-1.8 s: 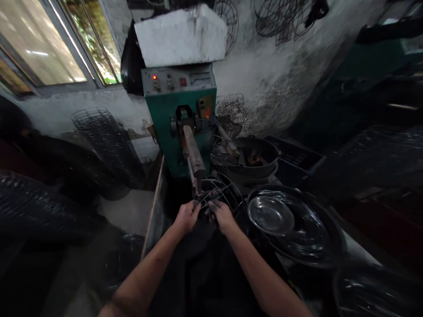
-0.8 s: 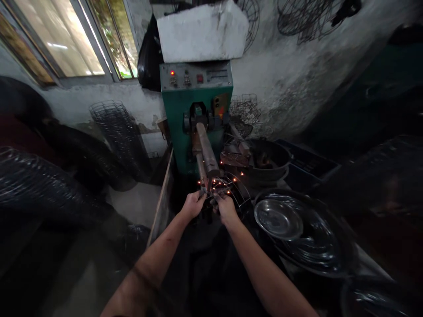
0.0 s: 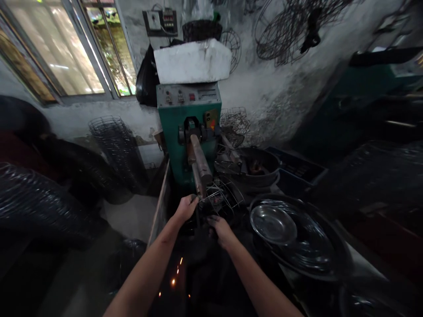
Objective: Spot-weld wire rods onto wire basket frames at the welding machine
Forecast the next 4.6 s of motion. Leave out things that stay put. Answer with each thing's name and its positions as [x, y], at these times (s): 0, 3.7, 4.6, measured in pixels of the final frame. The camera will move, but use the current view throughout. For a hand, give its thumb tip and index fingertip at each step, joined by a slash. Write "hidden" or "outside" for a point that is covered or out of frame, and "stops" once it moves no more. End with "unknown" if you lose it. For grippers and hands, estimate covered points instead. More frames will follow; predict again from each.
wire basket frame: [220, 199] [222, 203] [220, 211]
left hand: [198, 198]/[197, 206] [209, 218]/[209, 218] [205, 224]/[203, 234]
right hand: [206, 221]/[206, 221] [216, 213]/[217, 218] [208, 220]/[212, 228]

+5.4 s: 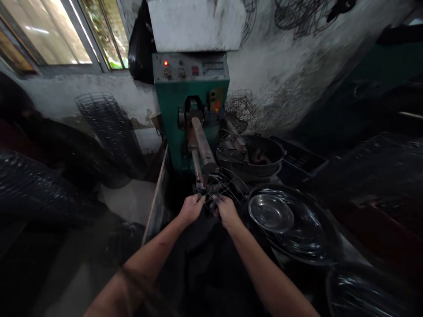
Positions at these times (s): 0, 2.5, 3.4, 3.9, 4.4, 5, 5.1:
wire basket frame: [223, 194] [211, 199] [187, 222] [168, 261] [173, 261] [178, 294] [179, 299]
left hand: [205, 197]/[201, 206] [180, 194]/[179, 203] [172, 215]/[173, 210] [144, 216]/[141, 220] [141, 227]/[149, 214] [149, 240]/[154, 238] [150, 246]/[156, 240]
right hand: [211, 194]/[213, 200] [199, 223]/[200, 223] [196, 209]/[190, 201] [195, 204]/[184, 198] [195, 209]/[185, 200] [207, 225]/[198, 221] [211, 230]/[201, 225]

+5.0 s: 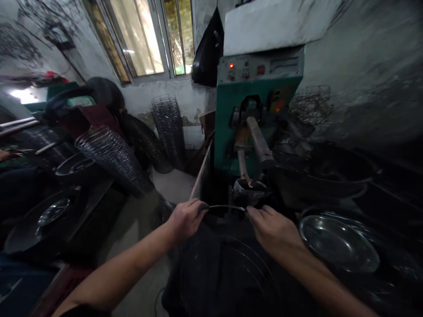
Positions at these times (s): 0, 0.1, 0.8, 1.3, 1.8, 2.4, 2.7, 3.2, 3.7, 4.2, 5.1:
wire basket frame: [226, 260] [227, 263] [233, 247] [236, 241] [236, 243] [239, 235] [240, 237] stops
left hand: [206, 210]/[209, 211] [206, 215]/[210, 213] [216, 203]/[220, 202] [223, 194]/[226, 193] [237, 188]/[233, 193] [242, 186]/[239, 190] stops
right hand: [258, 217]/[247, 211] [261, 223]/[249, 216] [253, 209]/[244, 201] [265, 203]/[257, 200] [269, 202]/[264, 202] [272, 198]/[266, 195] [273, 197]/[268, 194] [273, 197]/[268, 197] [276, 198]/[270, 198] [273, 196]/[269, 194] [272, 196]/[269, 195]

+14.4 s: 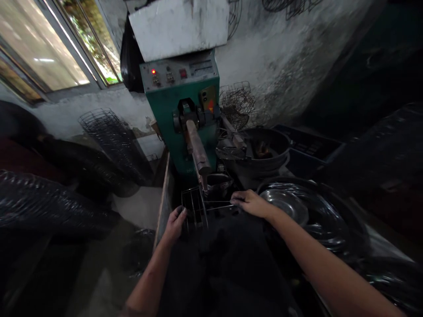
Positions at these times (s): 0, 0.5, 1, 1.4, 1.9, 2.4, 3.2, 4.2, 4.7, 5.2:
wire basket frame: [194, 210] [193, 206] [195, 201] [195, 200] [196, 199] [193, 200] [195, 197] [196, 200] stops
bent wire rod: [222, 205] [222, 201] [222, 194] [221, 191] stops
left hand: [187, 210]/[187, 215] [188, 206]/[188, 210] [189, 200]/[190, 203] [190, 198]/[190, 203] [190, 196]/[191, 201] [186, 201]/[185, 201] [200, 203]/[196, 208] stops
right hand: [231, 202]/[233, 207] [230, 197]/[233, 201] [230, 191]/[234, 195] [229, 189]/[233, 193] [228, 187]/[231, 190] [228, 187]/[232, 190] [228, 187]/[232, 191] [228, 191]/[228, 189] [234, 191]/[225, 188] [224, 196]/[224, 197]

